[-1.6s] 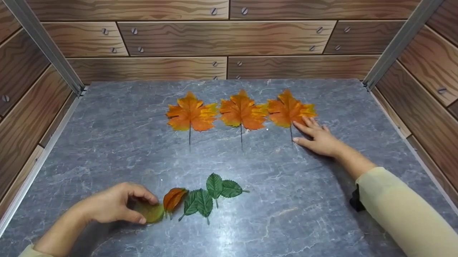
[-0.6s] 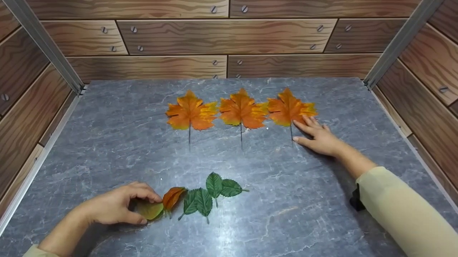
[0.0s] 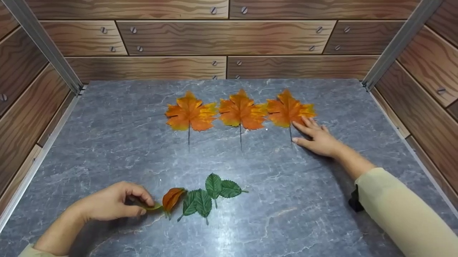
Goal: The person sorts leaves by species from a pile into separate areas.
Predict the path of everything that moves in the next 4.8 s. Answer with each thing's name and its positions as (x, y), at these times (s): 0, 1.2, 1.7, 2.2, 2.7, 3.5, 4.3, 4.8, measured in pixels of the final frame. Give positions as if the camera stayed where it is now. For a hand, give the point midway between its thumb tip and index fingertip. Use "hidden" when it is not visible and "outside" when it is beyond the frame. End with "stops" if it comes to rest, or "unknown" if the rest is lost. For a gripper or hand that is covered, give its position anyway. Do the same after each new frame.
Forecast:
small orange leaf with yellow-green underside: (149, 207) (148, 168) (151, 163) (153, 159) stops
left hand: (158, 211) (155, 163) (158, 161) (159, 160) (159, 165) (159, 172) (162, 175) (161, 176)

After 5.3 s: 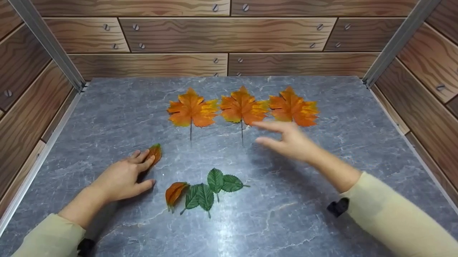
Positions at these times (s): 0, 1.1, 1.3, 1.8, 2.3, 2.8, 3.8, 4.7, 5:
small orange leaf with green edges: (177, 191) (177, 191) (175, 195) (179, 198) (186, 188) (182, 158) (171, 154) stops
right hand: (260, 136) (190, 198) (189, 199) (194, 200) (199, 186) (195, 160) (182, 156) stops

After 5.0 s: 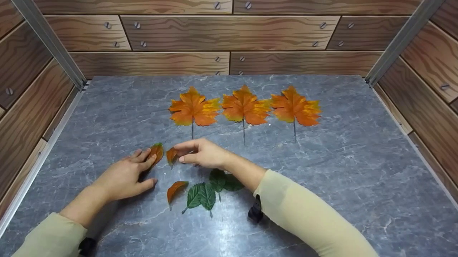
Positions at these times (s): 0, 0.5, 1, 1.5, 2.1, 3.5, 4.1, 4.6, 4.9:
small curled orange leaf: (175, 190) (175, 190) (175, 190) (175, 190) (172, 192) (193, 150) (193, 151) (194, 154) (194, 154)
right hand: (185, 157) (189, 160) (192, 182) (186, 192) (181, 192) (204, 152) stops

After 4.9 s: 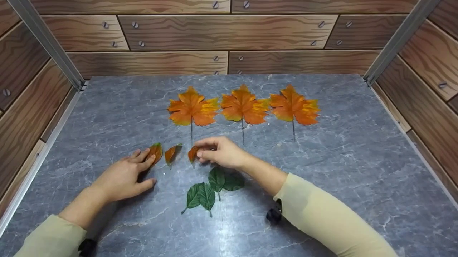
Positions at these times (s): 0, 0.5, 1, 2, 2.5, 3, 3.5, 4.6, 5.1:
green serrated leaf: (233, 182) (233, 182) (233, 182) (236, 181) (271, 163) (302, 147) (309, 145) stops
right hand: (204, 153) (221, 153) (233, 171) (240, 175) (277, 159) (308, 149) (316, 146) (316, 157) (312, 167)

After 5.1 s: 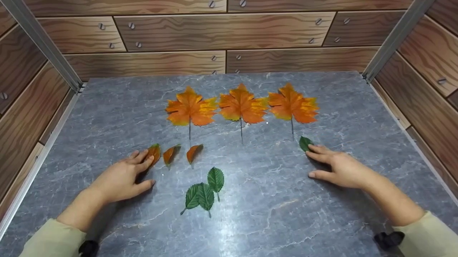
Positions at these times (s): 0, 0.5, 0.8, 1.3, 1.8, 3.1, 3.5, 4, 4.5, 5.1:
left hand: (163, 171) (163, 170) (163, 165) (190, 178) (200, 187) (204, 191) (203, 191) (203, 190) (203, 190) (199, 186)

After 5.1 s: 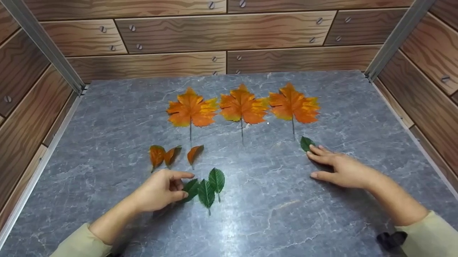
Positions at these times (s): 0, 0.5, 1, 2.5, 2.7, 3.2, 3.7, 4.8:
green serrated leaf: (190, 189) (188, 178) (202, 168) (285, 148) (290, 151) stops
left hand: (200, 187) (198, 178) (211, 171) (291, 148) (295, 150) (294, 149) (294, 150) (289, 145)

